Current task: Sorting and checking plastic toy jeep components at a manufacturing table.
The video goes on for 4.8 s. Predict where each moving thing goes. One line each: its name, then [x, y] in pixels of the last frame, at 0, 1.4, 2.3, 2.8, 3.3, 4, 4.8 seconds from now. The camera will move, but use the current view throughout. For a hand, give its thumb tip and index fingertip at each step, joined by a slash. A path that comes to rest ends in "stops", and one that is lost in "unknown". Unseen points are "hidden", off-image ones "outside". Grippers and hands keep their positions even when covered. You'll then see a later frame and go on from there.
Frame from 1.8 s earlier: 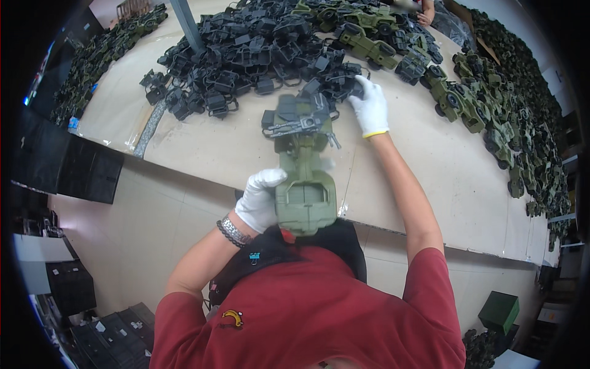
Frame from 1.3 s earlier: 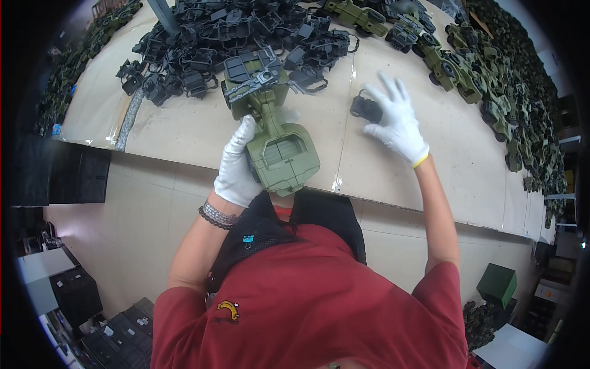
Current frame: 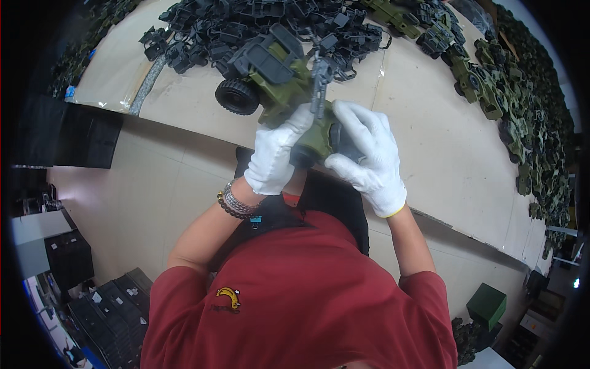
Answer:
green toy jeep: [286, 97] [116, 6] hidden hidden hidden hidden hidden
green toy jeep: [392, 17] [381, 14] [425, 33] [274, 82] [288, 107] [293, 93] [287, 104]
dark gray plastic jeep part: hidden [282, 95] [310, 57] stops
dark gray plastic jeep part: hidden hidden hidden [393, 22] [403, 90] [353, 133] [337, 106]
left hand: [306, 111]/[313, 103] [97, 9]/[107, 12] [338, 87]/[316, 47] [261, 61]/[290, 65] [278, 90]/[302, 89] [307, 96]/[308, 87] [277, 74]/[322, 82]
right hand: [323, 166]/[337, 106] [392, 29]/[404, 5] [447, 44]/[435, 38] [410, 38]/[401, 20] [409, 90]/[426, 94] [337, 154]/[343, 98] [297, 201]/[354, 86]

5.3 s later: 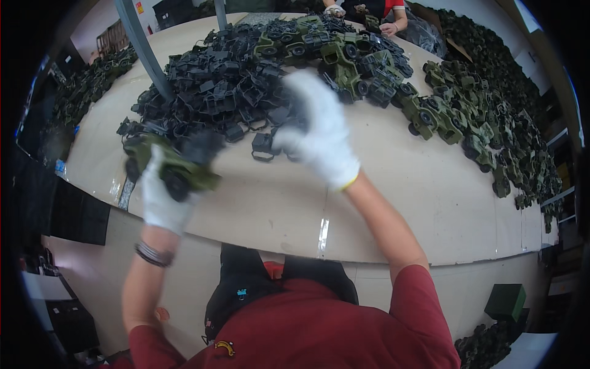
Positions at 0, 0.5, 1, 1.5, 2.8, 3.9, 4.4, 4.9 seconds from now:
green toy jeep: [343, 72] [344, 73] [292, 228] [254, 236] [248, 206] [259, 223] [110, 145] hidden
dark gray plastic jeep part: hidden hidden hidden [314, 123] [313, 224] [290, 216] [133, 134] hidden
left hand: [153, 142]/[175, 137] [172, 110]/[182, 107] [267, 185]/[304, 200] [236, 231]/[275, 216] [270, 207]/[270, 193] [248, 208]/[279, 205] [91, 133]/[111, 129] [250, 195]/[259, 185]
right hand: [267, 141]/[292, 85] [348, 71]/[358, 70] [297, 204]/[292, 197] [312, 116]/[308, 97] [301, 249]/[301, 204] [271, 263]/[289, 218] [395, 151]/[421, 131] [416, 153]/[416, 142]

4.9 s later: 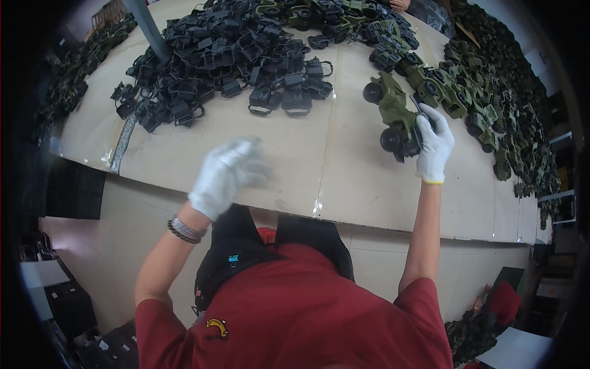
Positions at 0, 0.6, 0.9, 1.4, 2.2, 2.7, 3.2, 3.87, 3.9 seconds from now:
green toy jeep: [395, 113] [216, 150] [223, 167] [238, 161] [228, 166] [227, 175] [230, 181] hidden hidden
dark gray plastic jeep part: [318, 89] [318, 89] [348, 104] [343, 122] [286, 189] [271, 178] [258, 167] hidden hidden
left hand: [246, 145]/[256, 139] [239, 156]/[235, 141] [233, 166]/[236, 153] [246, 154]/[256, 147] [255, 167]/[248, 151] [211, 149]/[247, 143] [224, 167]/[250, 165] [208, 51]/[202, 33] [234, 42]/[228, 22]
right hand: [420, 117]/[421, 106] [330, 93]/[331, 70] [350, 102]/[356, 91] [336, 132]/[341, 108] [274, 220]/[280, 160] [264, 257]/[277, 154] [259, 228]/[252, 155] [321, 3]/outside [322, 3]/outside

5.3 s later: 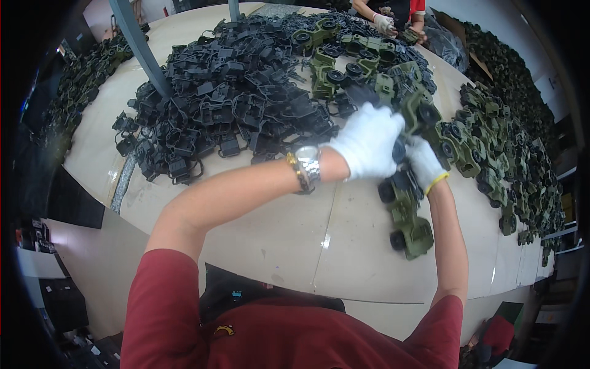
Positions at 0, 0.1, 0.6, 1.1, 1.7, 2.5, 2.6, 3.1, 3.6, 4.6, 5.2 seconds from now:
green toy jeep: [406, 212] [411, 231] [411, 231] [399, 233] [211, 251] [229, 256] [229, 257] [221, 254] [235, 240] [243, 246] [228, 270]
green toy jeep: [410, 120] [414, 147] [390, 207] [367, 228] [386, 186] [406, 205] stops
dark gray plastic jeep part: hidden hidden hidden hidden hidden [427, 150] [430, 170] [331, 252] [336, 249] [282, 302] [255, 280]
left hand: [392, 156]/[392, 131] [385, 179]/[391, 156] [354, 229]/[374, 192] [334, 302]/[337, 245] [200, 255]/[221, 240] [223, 263]/[241, 248] [223, 262]/[242, 247] [210, 257]/[238, 242] [230, 245]/[250, 228] [261, 273]/[265, 253] [214, 261]/[250, 256]
right hand: [397, 143]/[394, 141] [399, 165]/[394, 166] [441, 210]/[459, 186] [382, 283]/[413, 243] [386, 199]/[384, 171] [406, 155]/[426, 131] [397, 180]/[422, 148] [352, 254]/[365, 221] [331, 251]/[336, 225] [275, 319]/[281, 273] [237, 319]/[236, 292]

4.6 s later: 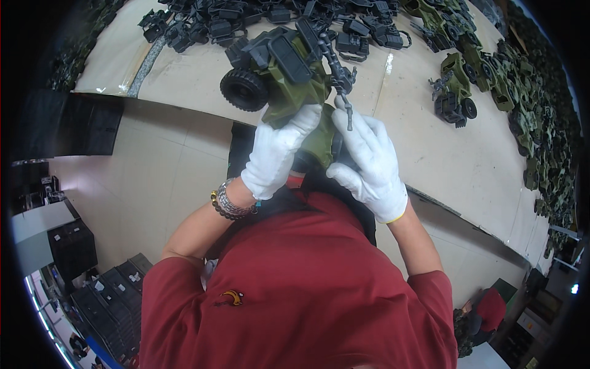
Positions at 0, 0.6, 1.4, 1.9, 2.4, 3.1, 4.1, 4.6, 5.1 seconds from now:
green toy jeep: [289, 92] [267, 118] hidden hidden hidden hidden hidden hidden hidden
green toy jeep: [454, 89] [454, 89] [457, 87] [354, 157] [290, 122] [226, 122] [205, 156] [209, 139] [217, 113]
dark gray plastic jeep part: [338, 145] [311, 106] hidden hidden hidden hidden hidden hidden hidden
dark gray plastic jeep part: hidden [405, 33] [405, 33] [405, 33] [403, 62] [436, 97] [339, 100] [245, 154] [277, 154]
left hand: [314, 109]/[316, 98] [256, 95]/[302, 91] unknown
right hand: [324, 175]/[337, 115] [275, 169]/[292, 102] [451, 98]/[472, 93] [424, 163]/[379, 124] [414, 69]/[407, 56] [427, 98]/[436, 82] [324, 115]/[346, 66] [256, 184]/[246, 125] [275, 180]/[274, 115]

